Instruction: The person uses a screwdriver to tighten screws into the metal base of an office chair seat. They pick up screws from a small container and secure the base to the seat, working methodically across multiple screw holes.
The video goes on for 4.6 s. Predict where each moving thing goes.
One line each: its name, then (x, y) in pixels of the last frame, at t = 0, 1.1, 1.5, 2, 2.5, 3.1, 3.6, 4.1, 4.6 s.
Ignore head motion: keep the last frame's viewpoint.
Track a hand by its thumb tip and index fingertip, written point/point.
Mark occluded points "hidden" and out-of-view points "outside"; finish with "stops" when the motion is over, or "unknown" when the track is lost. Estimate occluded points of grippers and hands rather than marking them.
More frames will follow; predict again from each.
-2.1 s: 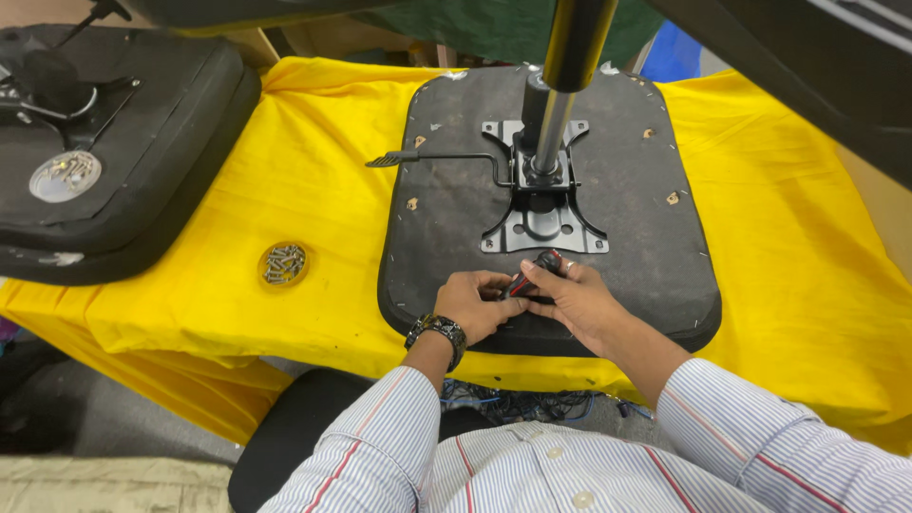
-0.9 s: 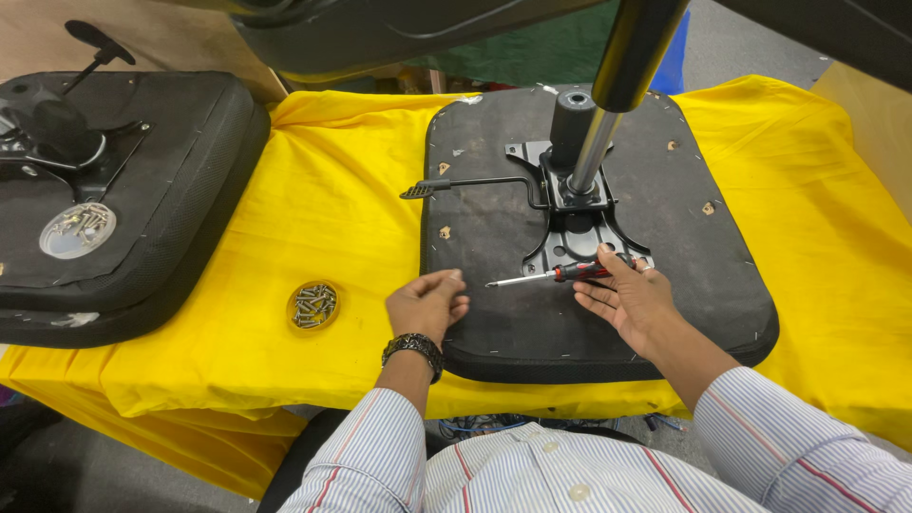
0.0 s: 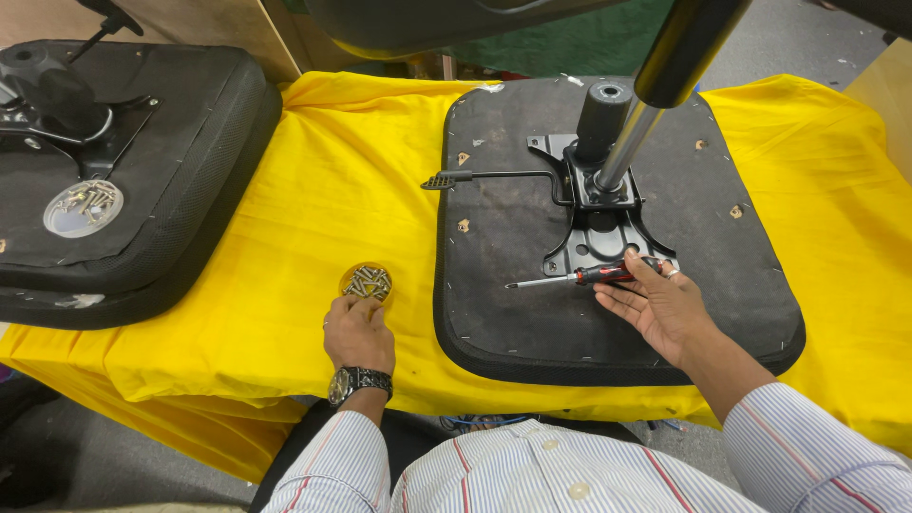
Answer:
red and black screwdriver: (589, 275) (589, 277) (590, 277) (590, 278) (588, 279) (592, 279) (601, 291) (602, 288) (629, 279)
silver screw: hidden hidden hidden hidden (371, 281) (459, 254) (558, 267) stops
left hand: (378, 314)/(377, 306) (394, 302)/(366, 311) (365, 299)/(361, 299) (371, 291)/(359, 290) (381, 279)/(368, 278) (459, 261)/(460, 249) (553, 269)/(556, 265) stops
right hand: (628, 253)/(629, 265) (628, 254)/(631, 265) (628, 254)/(631, 265) (629, 257)/(631, 266) (627, 257)/(627, 267) (631, 254)/(632, 267) (640, 259)/(640, 268) (644, 259)/(644, 273) (680, 250)/(679, 256)

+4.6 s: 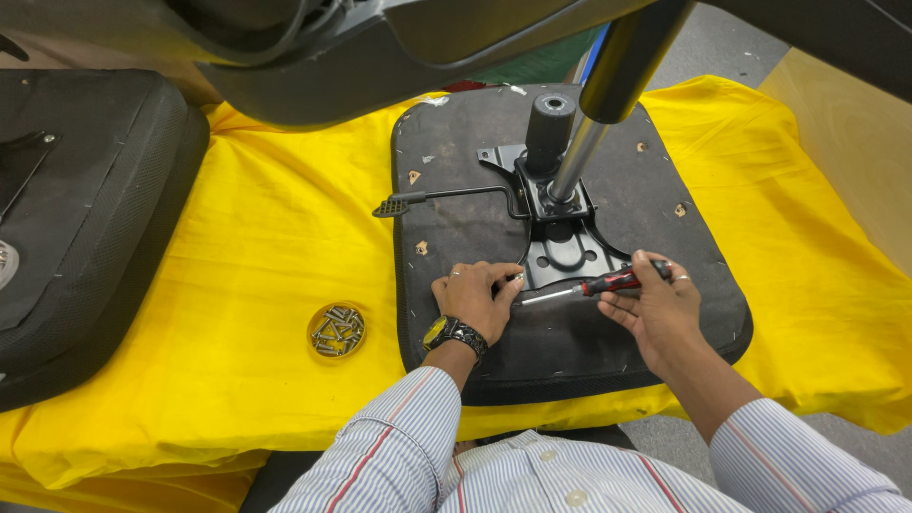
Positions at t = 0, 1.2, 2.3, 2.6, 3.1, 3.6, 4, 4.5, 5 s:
red and black screwdriver: (593, 286) (563, 240) (539, 221) (573, 215) (652, 257) (660, 284) stops
right hand: (638, 256)/(638, 261) (576, 218)/(609, 177) (521, 233)/(549, 154) (575, 195)/(629, 127) (619, 252)/(642, 253) (616, 257)/(633, 263) stops

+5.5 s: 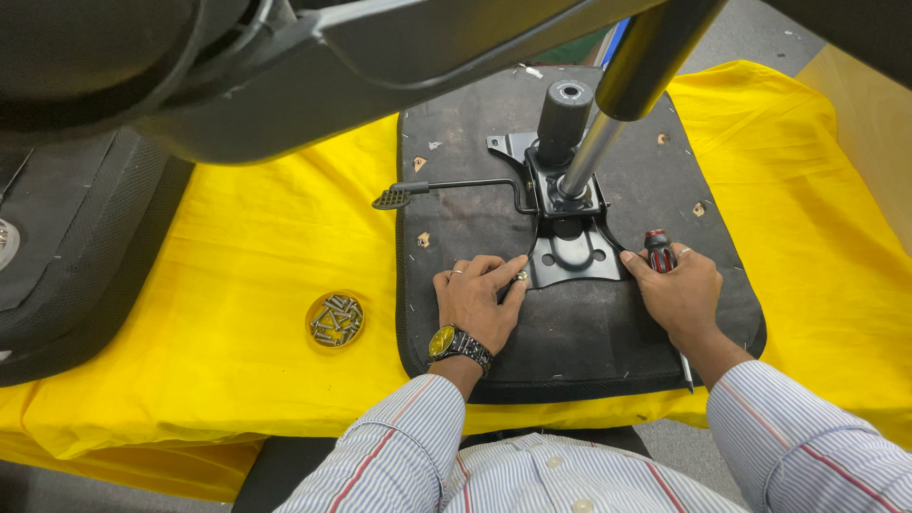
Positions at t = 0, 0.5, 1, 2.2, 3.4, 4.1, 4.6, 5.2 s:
red and black screwdriver: (670, 291) (672, 292) (679, 290) (688, 297) (675, 291) (625, 266) (568, 233) (568, 227)
left hand: (524, 282)/(523, 263) (525, 283)/(524, 272) (525, 283)/(524, 271) (528, 285)/(524, 271) (525, 284)/(523, 266) (529, 286)/(524, 276) (526, 288)/(517, 278) (524, 288)/(516, 281)
right hand: (623, 256)/(643, 269) (625, 257)/(643, 268) (641, 263)/(645, 262) (648, 261)/(666, 270) (627, 261)/(637, 266) (605, 257)/(622, 210) (557, 222)/(609, 148) (558, 217)/(621, 156)

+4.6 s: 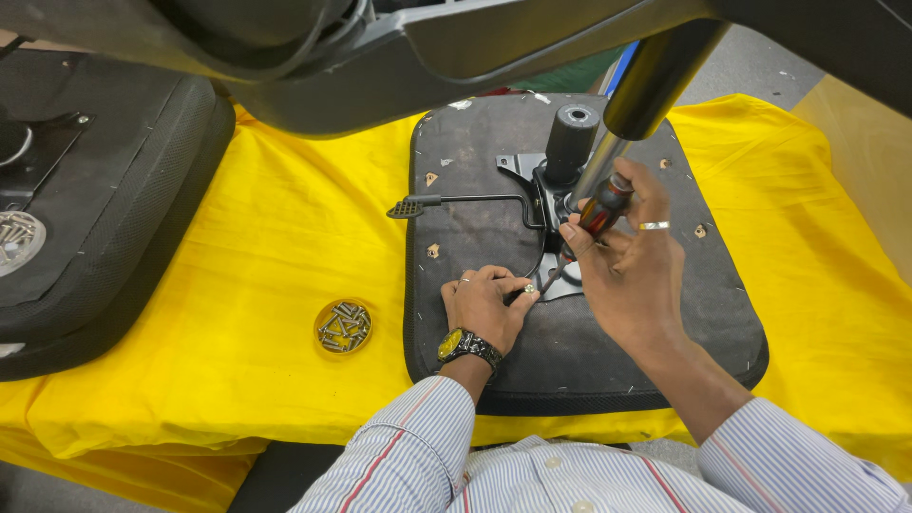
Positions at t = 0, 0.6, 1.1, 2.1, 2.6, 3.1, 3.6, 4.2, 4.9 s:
red and black screwdriver: (581, 238) (581, 233) (570, 228) (568, 231) (552, 231) (551, 226) (555, 224) (549, 229) (556, 221)
right hand: (571, 228)/(623, 160) (572, 224)/(634, 168) (556, 221)/(608, 160) (553, 234)/(600, 174) (535, 235)/(564, 176) (535, 219)/(566, 168) (548, 222)/(578, 167) (529, 228)/(559, 176) (553, 218)/(577, 161)

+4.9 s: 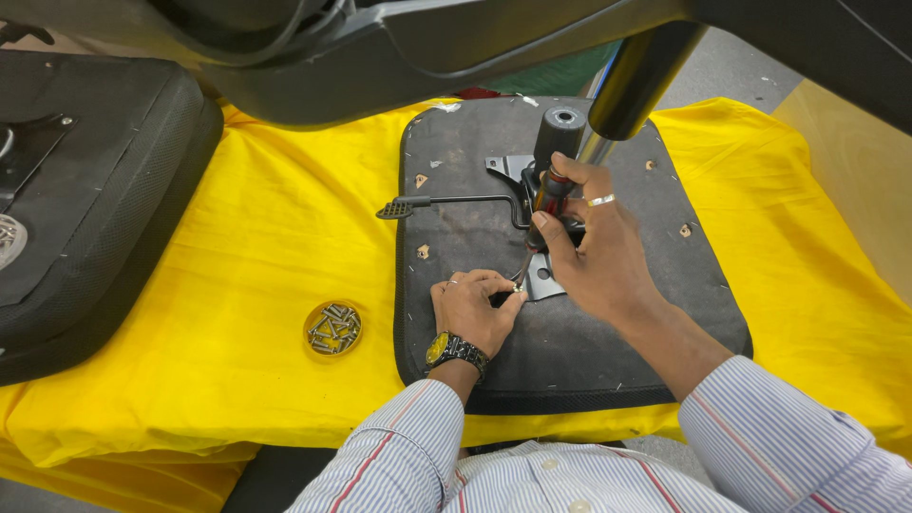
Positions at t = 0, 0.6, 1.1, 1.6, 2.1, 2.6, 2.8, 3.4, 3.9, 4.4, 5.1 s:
right hand: (540, 219)/(562, 163) (536, 223)/(573, 173) (539, 219)/(573, 166) (523, 229)/(542, 175) (518, 229)/(539, 175) (525, 226)/(551, 175) (524, 214)/(548, 160) (520, 221)/(541, 170) (521, 228)/(547, 173) (518, 231)/(546, 178) (524, 228)/(551, 184)

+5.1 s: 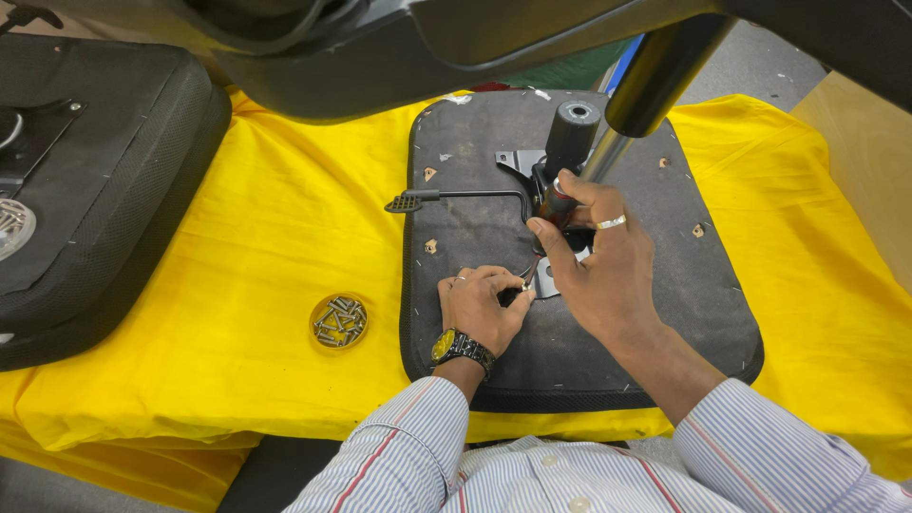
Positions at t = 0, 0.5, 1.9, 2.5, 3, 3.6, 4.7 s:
red and black screwdriver: (550, 228) (548, 227) (550, 225) (548, 225) (547, 226) (554, 231) (647, 252)
right hand: (538, 227)/(568, 182) (536, 230)/(565, 181) (543, 227)/(568, 167) (543, 226)/(564, 165) (537, 223)/(563, 170) (542, 229)/(571, 180) (675, 194)/(702, 163)

